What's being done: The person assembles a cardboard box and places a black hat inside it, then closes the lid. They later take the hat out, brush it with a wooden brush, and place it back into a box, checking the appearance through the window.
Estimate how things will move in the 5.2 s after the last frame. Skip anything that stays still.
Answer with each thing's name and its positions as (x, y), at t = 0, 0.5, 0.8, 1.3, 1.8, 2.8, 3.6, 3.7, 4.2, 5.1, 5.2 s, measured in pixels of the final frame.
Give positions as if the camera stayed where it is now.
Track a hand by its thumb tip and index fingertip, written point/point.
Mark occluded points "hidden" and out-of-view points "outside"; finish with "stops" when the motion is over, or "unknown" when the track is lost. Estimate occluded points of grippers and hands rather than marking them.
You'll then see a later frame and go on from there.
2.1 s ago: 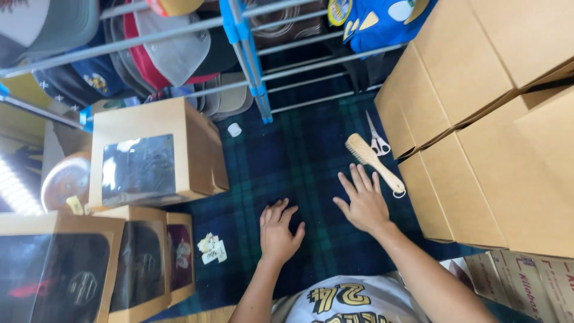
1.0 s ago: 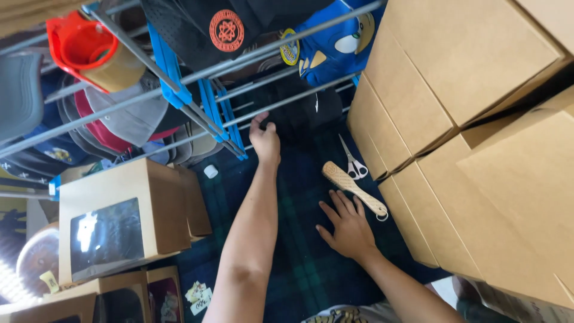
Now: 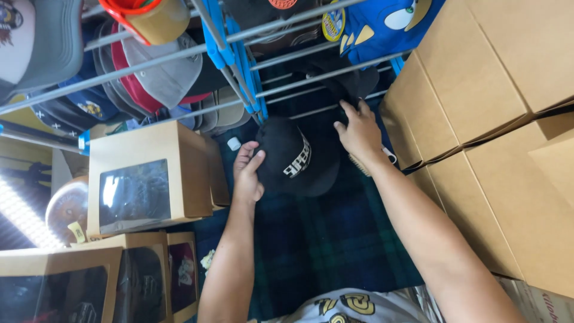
black SUPERPUMP cap: (294, 156) (303, 195) (302, 195) (302, 195) (302, 195) (296, 179) (300, 191) (303, 187) (284, 196) (286, 205) (284, 210)
wooden brush: (359, 164) (359, 164) (359, 164) (359, 164) (359, 164) (354, 192) (309, 228) (297, 218) (294, 257) (350, 200) (334, 212)
left hand: (262, 153)/(256, 146) (263, 181)/(252, 175) (311, 247)/(291, 222) (305, 248)/(289, 220) (304, 241)/(275, 215) (279, 200)/(281, 196) (258, 229)/(290, 204) (267, 230)/(301, 205) (246, 235)/(275, 231) (223, 240)/(261, 200) (233, 243)/(268, 203)
right hand: (337, 123)/(343, 103) (328, 216)/(332, 191) (318, 241)/(330, 204) (325, 300)/(319, 280) (326, 234)/(334, 206) (346, 196)/(348, 176) (309, 229)/(305, 215) (296, 221)/(292, 205) (292, 256)/(287, 242) (353, 200)/(352, 185) (333, 213)/(333, 196)

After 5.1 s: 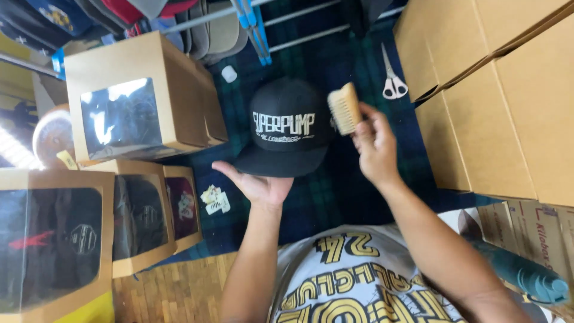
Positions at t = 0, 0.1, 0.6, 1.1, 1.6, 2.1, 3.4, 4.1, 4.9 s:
black SUPERPUMP cap: (285, 126) (282, 131) (283, 136) (268, 128) (319, 133) (315, 145) (318, 155) (317, 161) (319, 172)
wooden brush: (354, 123) (336, 135) (346, 143) (390, 109) stops
small white price sticker: hidden hidden hidden hidden (323, 126) (323, 126) (323, 126) (323, 126) (309, 156)
left hand: (219, 162)/(259, 123) (229, 164)/(266, 126) (237, 159)/(262, 126) (304, 161)/(286, 131) (290, 146)/(283, 127) (323, 143)/(299, 115) (312, 132)/(310, 129) (309, 131)/(306, 120) (305, 125)/(306, 123)
right hand: (358, 123)/(357, 108) (336, 137)/(336, 118) (340, 158)/(343, 141) (358, 124)/(357, 106) (348, 126)/(347, 131) (331, 139)/(328, 151) (327, 158)/(338, 180) (326, 155)/(335, 176) (328, 160)/(333, 173)

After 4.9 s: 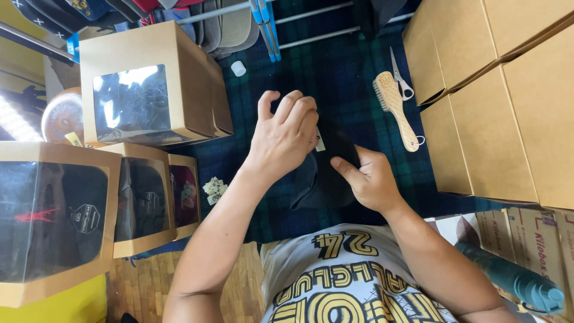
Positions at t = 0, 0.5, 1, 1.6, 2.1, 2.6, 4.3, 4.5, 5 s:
black SUPERPUMP cap: (323, 167) (314, 161) (305, 131) (301, 94) (292, 78) stops
cardboard box with window: hidden hidden hidden hidden hidden hidden hidden outside (311, 151)
small white price sticker: (319, 141) (307, 140) (215, 186) hidden hidden hidden hidden hidden hidden
left hand: (312, 118)/(314, 117) (319, 138)/(308, 143) (238, 184)/(229, 178) (239, 184)/(228, 173) (309, 165)/(291, 136) (305, 157)/(289, 131) unknown
right hand: (332, 155)/(337, 168) (333, 150)/(334, 160) (347, 132)/(349, 142) (326, 138)/(311, 131) (322, 170)/(326, 137) (322, 169)/(330, 135) unknown

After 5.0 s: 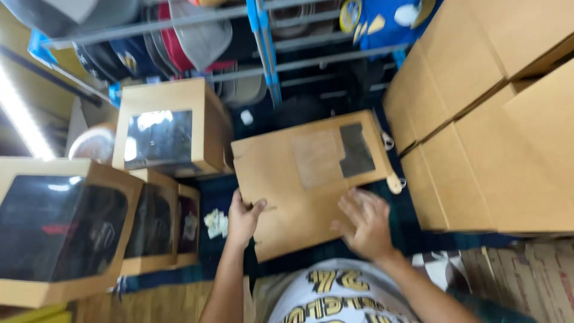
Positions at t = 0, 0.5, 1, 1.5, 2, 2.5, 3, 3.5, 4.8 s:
cardboard box with window: (309, 184) (310, 178) (319, 184) (319, 190) (314, 235) (360, 215) (294, 150) (324, 185) (310, 163)
left hand: (264, 202)/(248, 186) (275, 209)/(268, 208) (238, 205)/(264, 195) (227, 213)/(219, 189) (238, 275)/(200, 165) (307, 247)/(264, 157) (271, 165)/(237, 131) (303, 228)/(262, 160) (283, 189)/(266, 161)
right hand: (333, 228)/(342, 205) (345, 201)/(359, 188) (363, 189)/(368, 189) (375, 179)/(379, 184) (338, 201)/(336, 203) (371, 188)/(350, 202) (342, 189)/(334, 188) (388, 197)/(376, 152) (410, 196)/(397, 162)

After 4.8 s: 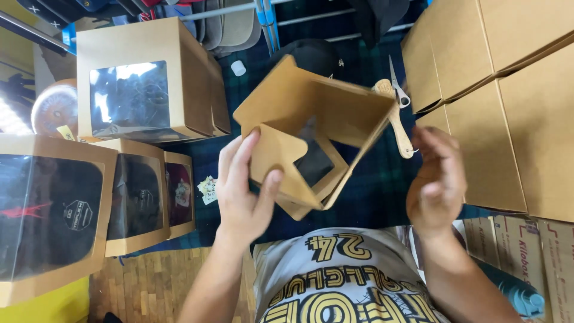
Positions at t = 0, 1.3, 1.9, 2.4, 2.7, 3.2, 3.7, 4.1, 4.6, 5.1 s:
cardboard box with window: (314, 139) (341, 160) (342, 164) (360, 164) (339, 171) (328, 174) (345, 161) (356, 162) (357, 187) (331, 177)
left hand: (280, 172)/(259, 136) (295, 174)/(287, 126) (315, 182)/(297, 142) (285, 222)/(237, 214) (278, 185)/(256, 137) (267, 221)/(246, 178) (313, 250)/(289, 211) (347, 261)/(320, 264) (349, 237)/(322, 192) (324, 213)/(294, 185)
right hand: (439, 186)/(423, 138) (349, 223)/(366, 186) (364, 241)/(378, 216) (502, 148)/(433, 139) (439, 170)/(373, 139) (415, 161)/(404, 165) (423, 106)/(394, 97) (372, 174)/(363, 172) (410, 202)/(389, 199) (374, 230)/(373, 235)

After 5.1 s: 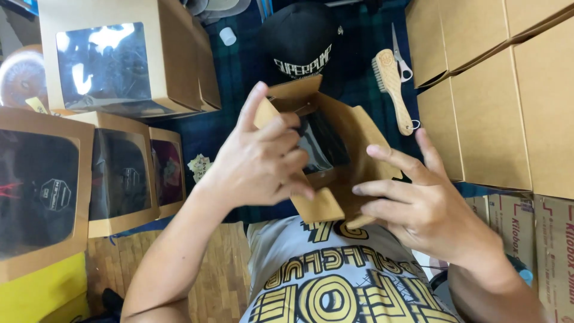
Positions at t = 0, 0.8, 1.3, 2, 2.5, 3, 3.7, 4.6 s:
cardboard box with window: (327, 153) (325, 154) (326, 158) (325, 163) (328, 162) (322, 163) (306, 169) (307, 169)
left hand: (320, 192)/(288, 161) (318, 185)/(311, 172) (292, 135)/(274, 93) (297, 151)/(322, 114) (298, 139)/(314, 119) (312, 173)/(301, 121) (293, 176)/(285, 127) (295, 168)/(281, 117)
right hand: (371, 209)/(371, 214) (329, 168)/(328, 169) (309, 189)/(313, 175) (302, 196)/(317, 179) (301, 196)/(317, 181) (375, 142)/(344, 112) (297, 158)/(299, 143) (306, 156)/(304, 135)

